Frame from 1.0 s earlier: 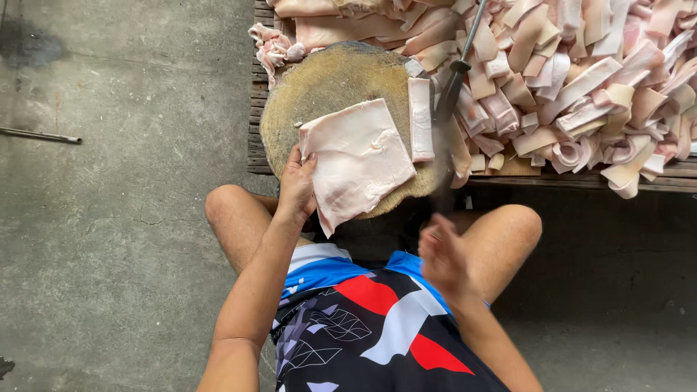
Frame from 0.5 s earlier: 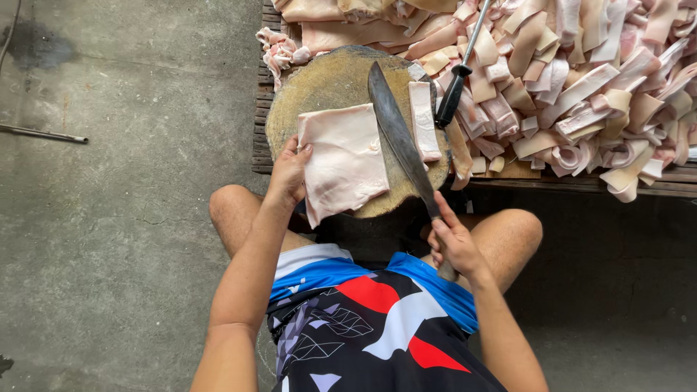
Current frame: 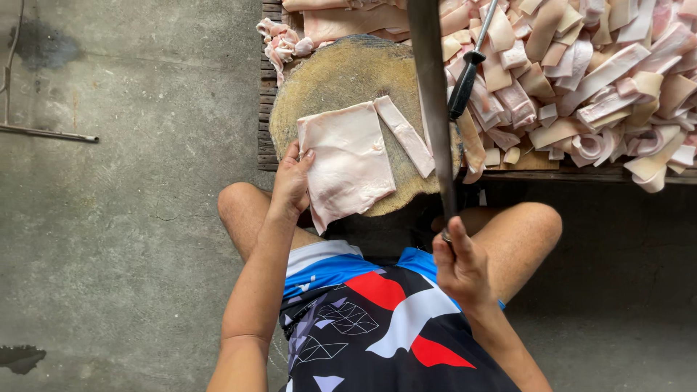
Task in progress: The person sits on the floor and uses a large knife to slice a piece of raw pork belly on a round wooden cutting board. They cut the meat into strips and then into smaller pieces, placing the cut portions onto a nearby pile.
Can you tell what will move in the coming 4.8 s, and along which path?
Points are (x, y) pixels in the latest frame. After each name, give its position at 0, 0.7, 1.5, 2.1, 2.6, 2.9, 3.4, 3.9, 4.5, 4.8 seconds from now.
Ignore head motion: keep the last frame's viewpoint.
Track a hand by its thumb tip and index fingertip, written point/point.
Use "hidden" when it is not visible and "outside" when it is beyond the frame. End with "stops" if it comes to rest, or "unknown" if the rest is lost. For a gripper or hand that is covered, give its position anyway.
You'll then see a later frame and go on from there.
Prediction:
large knife: (435, 98) (371, 130) (370, 131) (422, 111) (380, 147) (380, 136) (381, 119) (375, 139) (361, 125) (415, 99)
slab of pork belly: (345, 161) (351, 158) (339, 155) (350, 153) (369, 149) (356, 149) (352, 149) (353, 154) (343, 148) (351, 143)
bunch of cut pork strips: (407, 135) (407, 135) (407, 135) (443, 102) (428, 103) stops
left hand: (314, 151)/(314, 136) (329, 148)/(326, 133) (313, 142)/(308, 130) (310, 160)/(313, 157) (322, 159)/(326, 154) (324, 150)/(327, 144) (314, 157)/(317, 148) (314, 160)/(318, 152) (319, 156)/(321, 148) (317, 158)/(317, 147)
right hand: (434, 243)/(452, 217) (400, 220)/(402, 191) (408, 225)/(405, 197) (440, 191)/(450, 157) (405, 236)/(415, 203) (407, 235)/(414, 203) (407, 223)/(411, 189) (398, 228)/(401, 200) (389, 218)/(392, 187) (429, 243)/(443, 208)

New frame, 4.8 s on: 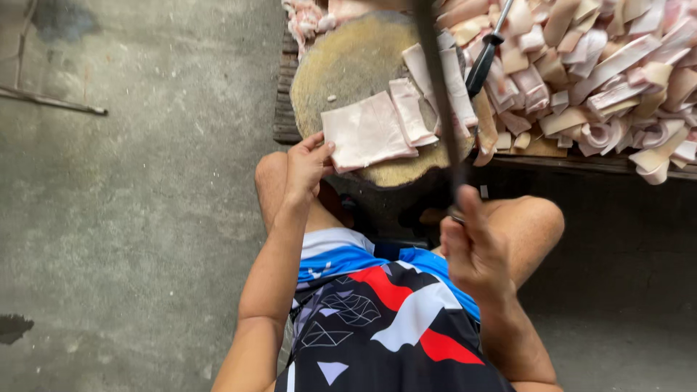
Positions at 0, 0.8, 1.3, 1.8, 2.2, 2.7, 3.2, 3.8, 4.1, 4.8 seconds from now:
large knife: (440, 87) (413, 120) (401, 107) (380, 101) (385, 95) (363, 134) (446, 116) (534, 129) (511, 141) (491, 149)
slab of pork belly: (365, 133) (359, 138) (366, 145) (361, 150) (357, 152) (356, 156) (364, 135) hidden hidden hidden
bunch of cut pork strips: (436, 96) (439, 100) (422, 109) (422, 109) (422, 109) (422, 109) (422, 109) (438, 140) (430, 136) (446, 123)
left hand: (331, 146)/(331, 135) (333, 138)/(340, 126) (338, 149)/(339, 144) (334, 154)/(335, 152) (337, 151)/(338, 152) (345, 156)/(345, 160) (368, 136)/(376, 129) (418, 156)/(459, 117) (416, 146)/(434, 120) (407, 136)/(438, 106)
right hand: (444, 231)/(462, 196) (427, 199)/(436, 170) (414, 219)/(421, 185) (406, 232)/(415, 209) (409, 212)/(415, 177) (383, 223)/(387, 193) (441, 221)/(461, 183) (493, 229)/(511, 197) (479, 238)/(488, 212) (465, 244)/(477, 214)

